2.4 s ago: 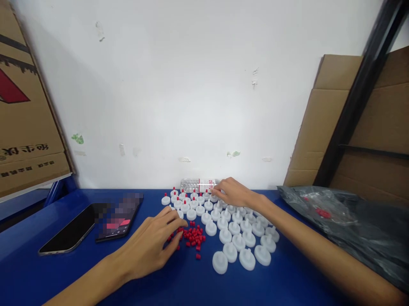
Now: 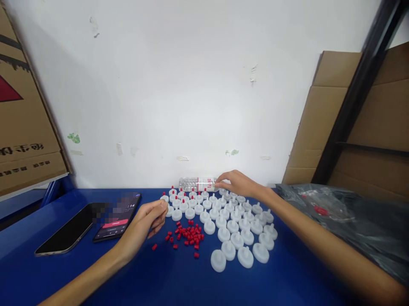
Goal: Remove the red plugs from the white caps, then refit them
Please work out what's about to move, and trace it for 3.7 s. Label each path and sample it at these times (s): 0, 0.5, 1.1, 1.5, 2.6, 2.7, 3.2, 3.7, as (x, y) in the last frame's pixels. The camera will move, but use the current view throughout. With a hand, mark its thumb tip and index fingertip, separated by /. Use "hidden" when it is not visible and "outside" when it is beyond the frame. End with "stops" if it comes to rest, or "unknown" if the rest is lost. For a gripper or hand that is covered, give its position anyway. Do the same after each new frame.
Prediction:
white spouted cap: (205, 195) (205, 195) (205, 195) (205, 195) (205, 195) (206, 199) (187, 224) (187, 222)
small red plug: (205, 190) (205, 190) (205, 190) (205, 190) (205, 190) (201, 194) (177, 222) hidden
left hand: (169, 201)/(158, 221) (172, 205)/(162, 227) (174, 206)/(163, 229) (179, 216)/(172, 231) (178, 222)/(186, 220) (179, 222)/(186, 219) (189, 232)/(190, 217) (178, 222)/(171, 236)

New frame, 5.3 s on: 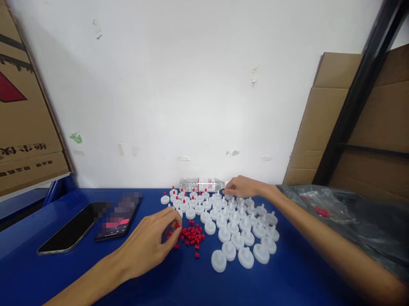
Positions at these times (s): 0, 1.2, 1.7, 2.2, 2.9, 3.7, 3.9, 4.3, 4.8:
white spouted cap: hidden (209, 191) (187, 219) (182, 224) (208, 203) hidden hidden hidden hidden
white spouted cap: (192, 204) (192, 204) (192, 204) (192, 204) (192, 204) (197, 203) (197, 199) (182, 220) (196, 201)
small red plug: hidden hidden hidden hidden hidden hidden hidden (177, 216) (157, 204)
left hand: (179, 227)/(179, 233) (183, 228)/(189, 232) (178, 221)/(172, 226) (176, 217)/(173, 233) (181, 239)/(183, 244) (178, 227)/(182, 231) (175, 218)/(181, 216) (173, 219)/(174, 228) (163, 198)/(157, 222)

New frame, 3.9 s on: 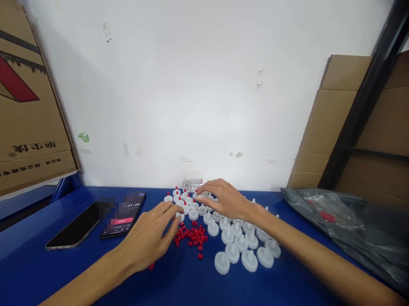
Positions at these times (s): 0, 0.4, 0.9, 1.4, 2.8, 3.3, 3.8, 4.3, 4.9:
white spouted cap: (202, 200) (188, 220) (201, 202) (203, 208) hidden hidden hidden hidden hidden
white spouted cap: (197, 196) (197, 196) (197, 196) (197, 196) (191, 216) (201, 198) (199, 200) hidden hidden
white spouted cap: (186, 208) (186, 208) (186, 208) (186, 208) (186, 208) (186, 208) (186, 208) (186, 208) (177, 199)
small red plug: hidden (182, 216) (162, 204) hidden hidden hidden hidden hidden hidden
small red plug: (185, 203) (185, 203) (185, 203) (185, 203) (185, 203) (185, 203) (185, 203) (185, 203) (166, 196)
left hand: (179, 218)/(185, 216) (178, 220)/(178, 228) (168, 198)/(162, 222) (183, 238)/(189, 237) (182, 219)/(181, 230) (177, 208)/(167, 225) (182, 234)/(186, 232) (177, 213)/(173, 225) (168, 204)/(168, 211)
right hand: (199, 202)/(197, 199) (186, 227)/(189, 228) (202, 202)/(198, 209) (203, 200)/(196, 196) (187, 227)/(180, 212) (199, 197)/(195, 197) (189, 191)/(204, 201) (185, 198)/(200, 206) (174, 198)/(182, 198)

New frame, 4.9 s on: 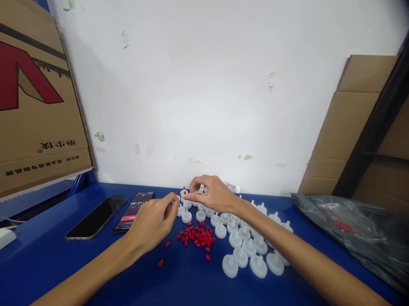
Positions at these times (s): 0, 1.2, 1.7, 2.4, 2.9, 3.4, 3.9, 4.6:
white spouted cap: (187, 198) (195, 201) hidden hidden hidden hidden hidden hidden
white spouted cap: (197, 201) (197, 201) (197, 201) (197, 201) (197, 201) (201, 184) (187, 204) (204, 197)
left hand: (178, 203)/(177, 210) (191, 232)/(192, 237) (179, 209)/(181, 217) (181, 209)/(181, 218) (181, 209)/(181, 219) (178, 204)/(181, 209) (182, 202)/(177, 216) (190, 225)/(190, 231)
right hand: (184, 197)/(192, 198) (194, 194)/(191, 195) (193, 203)/(187, 204) (193, 204)/(192, 208) (200, 191)/(208, 202) (194, 187)/(197, 183) (184, 215)/(184, 205) (202, 191)/(197, 190)

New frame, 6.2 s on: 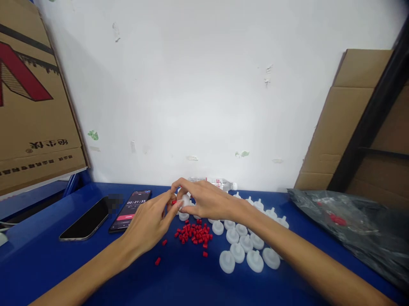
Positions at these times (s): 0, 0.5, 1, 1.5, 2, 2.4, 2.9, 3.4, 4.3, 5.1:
white spouted cap: (187, 201) (196, 192) (194, 198) hidden hidden hidden hidden hidden hidden hidden
left hand: (181, 203)/(175, 209) (185, 214)/(177, 226) (184, 218)/(188, 224) (175, 201)/(177, 206) (176, 197)/(173, 200) (175, 194)/(170, 210) (186, 229)/(182, 234) (185, 224)/(182, 233) (177, 211)/(177, 220) (172, 194)/(171, 194)
right hand: (182, 210)/(172, 195) (187, 193)/(186, 191) (190, 195)/(200, 205) (181, 204)/(180, 206) (179, 205)/(178, 197) (178, 205)/(177, 206) (185, 195)/(185, 203) (183, 205)/(177, 204) (186, 189)/(193, 199) (177, 202)/(177, 193)

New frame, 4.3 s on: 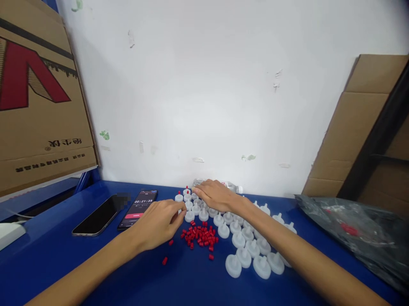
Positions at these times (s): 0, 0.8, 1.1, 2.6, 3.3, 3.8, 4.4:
white spouted cap: (196, 196) (189, 193) (184, 199) (196, 198) hidden hidden hidden
white spouted cap: (187, 192) (187, 192) (187, 192) (187, 192) (187, 192) (189, 183) (179, 185)
small red plug: (187, 187) (187, 187) (187, 187) (187, 187) (187, 182) (187, 179) (167, 185)
left hand: (184, 212)/(183, 221) (179, 195)/(178, 194) (180, 196)/(179, 203) (185, 217)/(183, 226) (179, 202)/(177, 212) (175, 192)/(174, 196) (168, 183)/(161, 200)
right hand: (193, 190)/(199, 201) (185, 202)/(184, 194) (182, 208)/(182, 198) (188, 193)/(198, 201) (184, 195)/(184, 199) (183, 187)/(179, 180) (181, 192)/(171, 184)

